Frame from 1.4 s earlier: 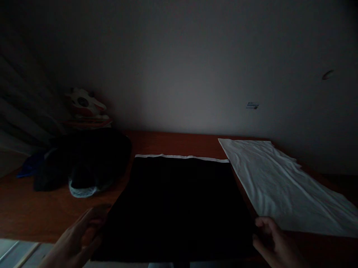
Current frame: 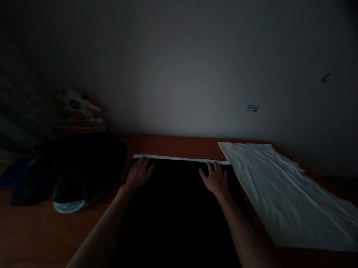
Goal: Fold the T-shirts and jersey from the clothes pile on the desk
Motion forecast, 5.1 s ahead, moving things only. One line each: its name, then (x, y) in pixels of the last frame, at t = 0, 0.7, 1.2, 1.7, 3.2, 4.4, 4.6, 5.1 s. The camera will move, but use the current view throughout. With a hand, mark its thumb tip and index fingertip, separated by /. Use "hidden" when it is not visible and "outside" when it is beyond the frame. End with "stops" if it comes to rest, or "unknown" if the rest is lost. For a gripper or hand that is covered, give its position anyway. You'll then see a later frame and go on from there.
black T-shirt with white trim: (179, 211) (180, 212) (180, 214) (232, 205) (275, 189) stops
black T-shirt with gray graphic: hidden hidden hidden hidden hidden (89, 161) (89, 167) (204, 167)
left hand: (151, 167)/(147, 159) (150, 170)/(149, 168) (146, 183)/(147, 182) (198, 132)/(192, 136) (158, 162)/(156, 161) (89, 162)/(80, 159) (94, 148)/(92, 144) (189, 191)/(190, 178)
right hand: (200, 171)/(208, 163) (212, 174)/(216, 171) (224, 186)/(223, 185) (294, 187)/(289, 181) (195, 169)/(195, 172) (193, 173)/(194, 173) (192, 173)/(194, 172) (206, 165)/(214, 159)

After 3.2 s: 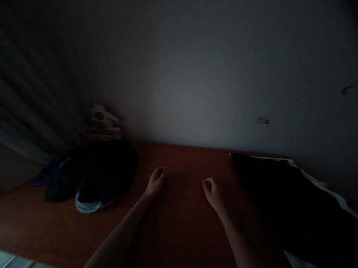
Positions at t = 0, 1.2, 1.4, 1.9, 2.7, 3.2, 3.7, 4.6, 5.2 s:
black T-shirt with gray graphic: hidden (108, 167) (108, 172) (214, 180) (197, 206) (196, 208) (192, 184) (187, 178) (187, 177)
left hand: (168, 171)/(166, 170) (107, 168)/(101, 164) (113, 155)/(112, 151) (198, 203)/(199, 190) (178, 196)/(182, 180) (185, 186)/(186, 177) (151, 164)/(147, 158) (177, 177)/(177, 175) (190, 200)/(190, 179)
right hand: (204, 180)/(204, 183) (202, 185)/(203, 185) (201, 185)/(203, 184) (215, 177)/(224, 171) (204, 183)/(206, 178) (195, 184)/(199, 185) (233, 173)/(233, 172) (220, 174)/(220, 174) (201, 186)/(198, 180)

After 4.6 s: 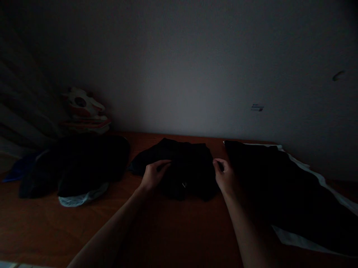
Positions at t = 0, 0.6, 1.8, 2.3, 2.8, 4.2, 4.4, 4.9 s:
black T-shirt with gray graphic: (180, 165) (180, 165) (180, 183) (186, 168) (181, 166) (173, 181) stops
left hand: (170, 165)/(171, 163) (184, 186)/(184, 166) (177, 186)/(177, 172) (147, 163)/(150, 157) (166, 173)/(171, 170) (150, 155)/(150, 154) (128, 152)/(126, 149) (146, 159)/(143, 152)
right hand: (214, 160)/(213, 161) (195, 172)/(192, 167) (200, 170)/(206, 161) unknown

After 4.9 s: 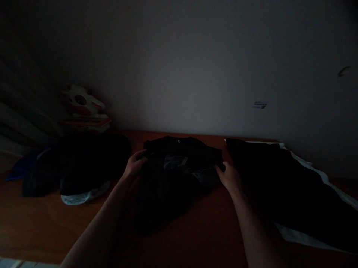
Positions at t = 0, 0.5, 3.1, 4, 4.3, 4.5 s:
black T-shirt with gray graphic: (173, 177) (173, 172) (178, 160) (178, 161) (182, 172) (180, 174)
left hand: (147, 157)/(144, 150) (155, 158)/(151, 156) unknown
right hand: (216, 164)/(221, 163) (205, 168)/(210, 160) (210, 167)/(206, 158) (205, 160)/(200, 169) (188, 181)/(184, 186) (188, 175)/(187, 176)

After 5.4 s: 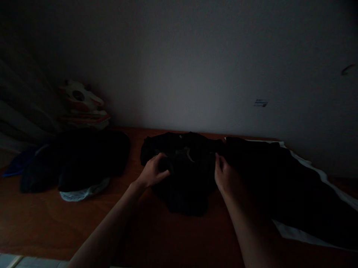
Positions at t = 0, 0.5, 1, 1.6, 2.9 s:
black T-shirt with gray graphic: (183, 171) (184, 171) (186, 164) (179, 179) (185, 181)
left hand: (170, 169)/(167, 162) (173, 199)/(170, 174) (118, 169)/(128, 159) (108, 204)/(120, 191) (118, 167)/(126, 163)
right hand: (214, 157)/(214, 160) (206, 170)/(208, 167) (238, 185)/(239, 178) (246, 202)/(243, 189) (239, 181)/(243, 186)

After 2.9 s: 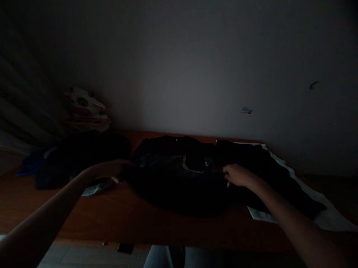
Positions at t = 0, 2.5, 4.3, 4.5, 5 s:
black T-shirt with gray graphic: (179, 177) (178, 176) (176, 190) stops
left hand: (124, 167)/(129, 164) (120, 170)/(118, 174) (199, 181)/(194, 166) (199, 181)/(194, 166) (197, 175)/(191, 163)
right hand: (222, 177)/(226, 180) (238, 181)/(235, 177) (233, 157)/(243, 156) (220, 153)/(223, 149) (220, 151)/(222, 151)

